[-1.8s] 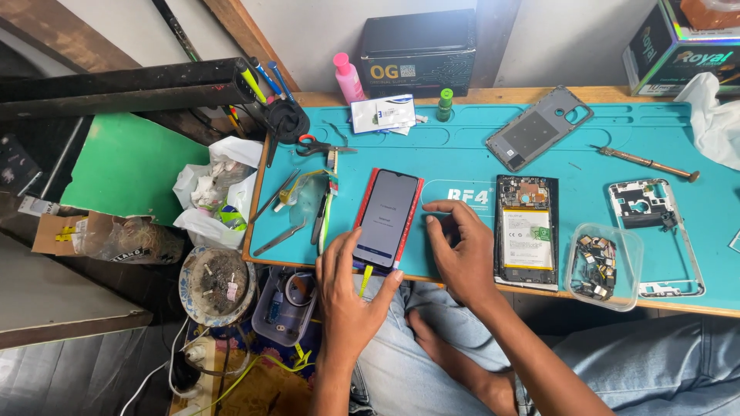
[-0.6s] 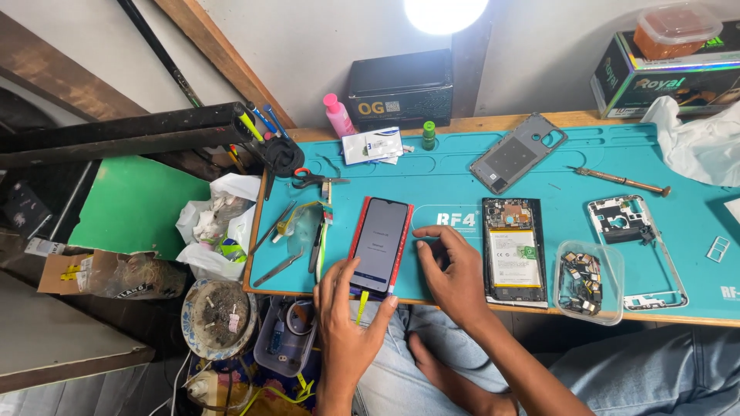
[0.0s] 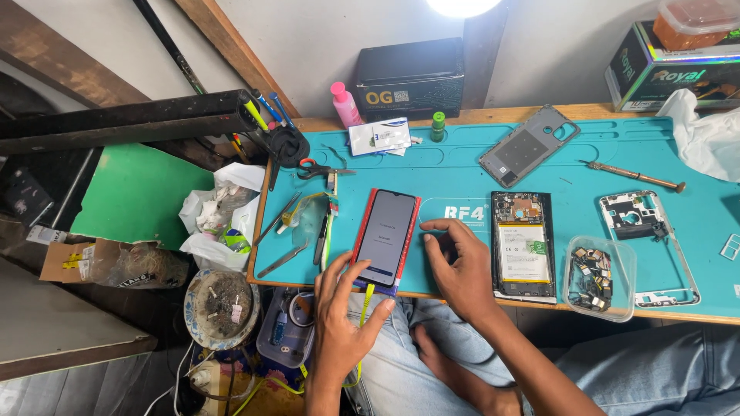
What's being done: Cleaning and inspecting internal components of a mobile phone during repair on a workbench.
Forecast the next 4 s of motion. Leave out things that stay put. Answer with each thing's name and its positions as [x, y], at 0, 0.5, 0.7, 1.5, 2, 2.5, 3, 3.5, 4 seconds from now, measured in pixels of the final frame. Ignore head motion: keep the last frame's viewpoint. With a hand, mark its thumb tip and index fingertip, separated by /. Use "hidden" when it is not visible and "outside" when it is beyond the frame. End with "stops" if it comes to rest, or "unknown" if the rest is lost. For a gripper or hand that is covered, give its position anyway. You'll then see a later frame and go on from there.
left hand: [390, 304]/[369, 263] [392, 300]/[360, 255] [394, 299]/[360, 253] [394, 299]/[358, 253] [392, 297]/[355, 251] [579, 340]/[558, 243] [549, 316]/[543, 280] [500, 298]/[494, 271] [607, 344]/[635, 258]
right hand: [428, 240]/[422, 230] [429, 240]/[422, 230] [429, 240]/[422, 231] [427, 241]/[421, 231] [427, 240]/[422, 230] [653, 201]/[539, 176] outside [685, 285]/[697, 277] [712, 257]/[699, 277]

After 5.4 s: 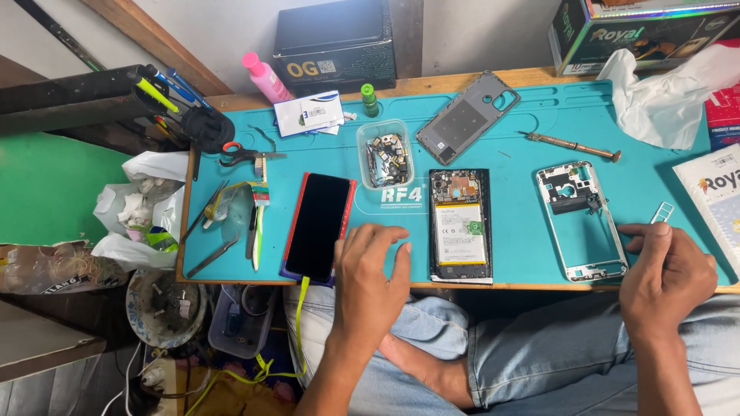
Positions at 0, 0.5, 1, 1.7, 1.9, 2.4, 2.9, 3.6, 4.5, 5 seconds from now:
white phone midframe: [580, 221] [580, 221] [580, 221] [573, 222] [603, 205] [678, 207] [650, 203] [540, 268] [529, 264] [522, 263]
left hand: [404, 249]/[405, 235] [399, 248]/[402, 244] [398, 206]/[402, 194] [427, 250]/[426, 248] [425, 250]/[424, 248] [519, 182]/[529, 166] [510, 151]/[514, 156] [500, 243]/[512, 239] [467, 258]/[474, 243] [470, 263]/[469, 253]
right hand: [664, 220]/[632, 253] [653, 221]/[626, 242] [636, 229]/[624, 238] [612, 245]/[619, 239] [639, 232]/[638, 225] [680, 227]/[684, 217] [670, 220]/[673, 214] [581, 242]/[572, 234] [628, 237]/[555, 201] [591, 249]/[551, 202]

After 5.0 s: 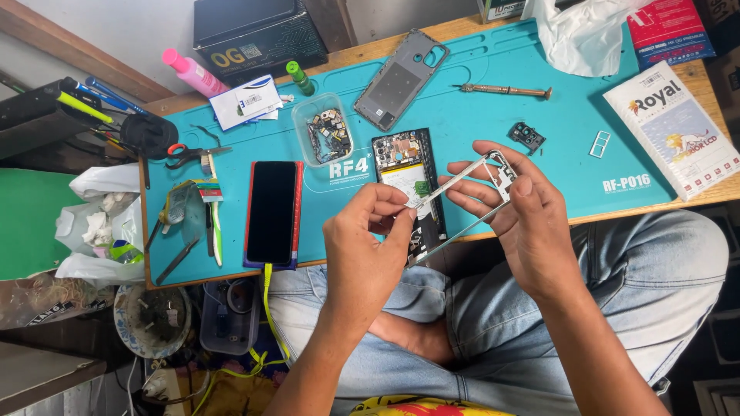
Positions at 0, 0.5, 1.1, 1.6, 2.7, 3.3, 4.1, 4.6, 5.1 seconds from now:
white phone midframe: [459, 208] [463, 218] [461, 217] [481, 191] [370, 223] [343, 225] [484, 183] [496, 140] [493, 120]
left hand: [410, 217]/[406, 207] [411, 221]/[414, 208] [416, 215]/[422, 208] [359, 200]/[379, 189] [384, 254]/[403, 208] [305, 258]/[380, 227] [401, 223]/[449, 226] [318, 225]/[325, 205] [207, 233]/[194, 222]
right hand: [512, 181]/[481, 145] [547, 173]/[482, 150] [544, 175]/[483, 149] [596, 170]/[522, 140] [472, 250]/[473, 206] [407, 206]/[411, 175] [529, 178]/[540, 136] [534, 147]/[560, 107] [525, 133]/[512, 131]

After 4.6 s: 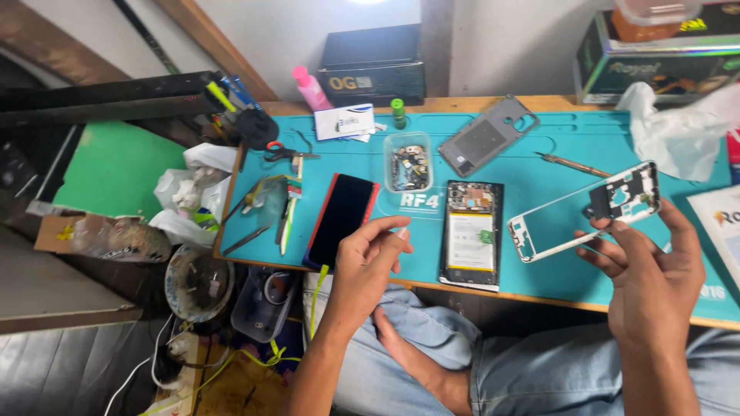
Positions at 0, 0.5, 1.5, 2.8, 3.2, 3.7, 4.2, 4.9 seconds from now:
white phone midframe: [584, 213] [582, 194] [601, 202] [561, 228] [605, 246] [702, 258] outside outside
green and white toothbrush: [290, 206] [291, 199] [267, 174] [382, 264] [435, 258] [540, 256] [628, 277] [637, 294]
clear plastic wrapper with yellow tape: [267, 200] [267, 200] [284, 172] [272, 183] stops
left hand: [402, 240]/[411, 224] [290, 217]/[283, 205] [242, 186]/[245, 188] [370, 283]/[379, 263] [466, 289]/[460, 262] [578, 283]/[574, 283] [588, 307]/[633, 272] [590, 322]/[640, 286]
right hand: [625, 230]/[660, 200] [615, 215]/[600, 209] [654, 228]/[640, 209] [571, 254]/[567, 239] [701, 246]/[709, 239] outside/[621, 212] outside/[678, 228] outside/[711, 234]

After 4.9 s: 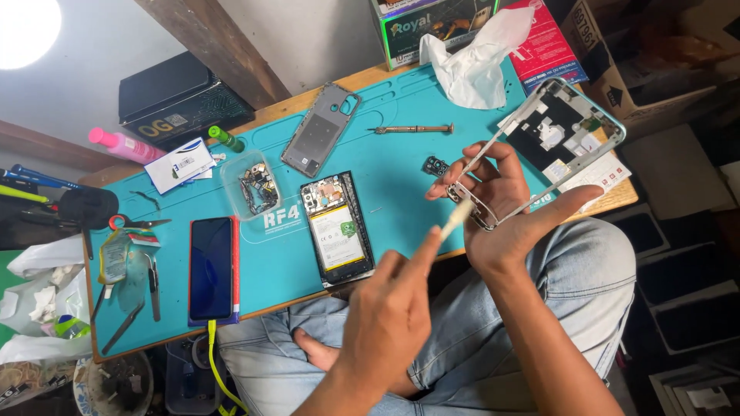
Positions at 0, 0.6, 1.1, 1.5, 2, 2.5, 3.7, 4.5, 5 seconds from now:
white phone midframe: [534, 156] [516, 159] [451, 190] [451, 179] [467, 183] [534, 186] [563, 190] [552, 197] [565, 184]
green and white toothbrush: [443, 235] [371, 241] [20, 178] outside [260, 213] [407, 205] [381, 162] [368, 222] [429, 246]
pink bottle: [131, 148] [131, 148] [131, 148] [80, 172] [398, 202] [449, 211] [480, 187] [417, 214] [442, 245]
pink bottle cap: [98, 136] [98, 136] [98, 136] [31, 167] [354, 196] [387, 213] [378, 193] [390, 194] [396, 195]
left hand: [419, 276]/[436, 229] [364, 266]/[367, 241] [74, 171]/[67, 171] [47, 168]/[30, 170] [310, 237]/[308, 222] [399, 222]/[380, 233] [385, 198]/[373, 208] [435, 232]/[408, 206] [444, 264]/[440, 229]
right hand: [596, 208]/[466, 161] [571, 202]/[472, 158] [463, 187]/[440, 158] [447, 174]/[434, 154] [429, 214]/[420, 181] [470, 223]/[473, 183] [515, 193]/[508, 174] [541, 212]/[485, 183] [634, 222]/[481, 183]

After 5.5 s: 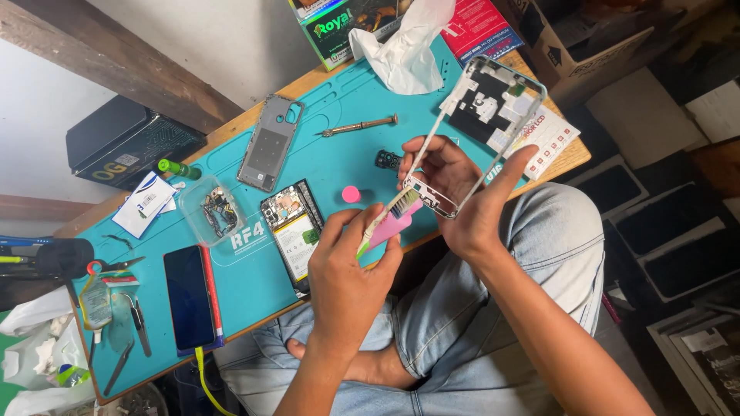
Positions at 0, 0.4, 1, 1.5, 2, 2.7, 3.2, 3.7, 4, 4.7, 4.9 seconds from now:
white phone midframe: [474, 136] [462, 128] [462, 126] [461, 129] [460, 129] [458, 130] [458, 131] [460, 130] [499, 127] [540, 123] [537, 127]
green and white toothbrush: [376, 225] [380, 208] [381, 206] [387, 206] [395, 207] [393, 207] [306, 188] [280, 164] [389, 208] [467, 227] [457, 223]
pink bottle: [387, 228] [389, 211] [391, 210] [391, 210] [389, 203] [387, 204] [347, 181] [312, 154] [325, 150] stops
left hand: [390, 240]/[377, 207] [390, 225]/[379, 194] [389, 223]/[382, 192] [389, 225]/[383, 194] [388, 225]/[385, 190] [387, 224]/[386, 189] [353, 203]/[331, 177] [328, 169]/[299, 149] [386, 239]/[387, 204] [442, 270]/[463, 221] [433, 268]/[451, 220]
right hand: [538, 161]/[403, 151] [524, 142]/[400, 128] [520, 139]/[397, 127] [518, 139]/[400, 125] [516, 138]/[403, 126] [512, 138]/[401, 127] [513, 139]/[398, 130] [512, 144]/[395, 130] [554, 144]/[435, 128] [610, 163]/[467, 129] [603, 175]/[464, 131]

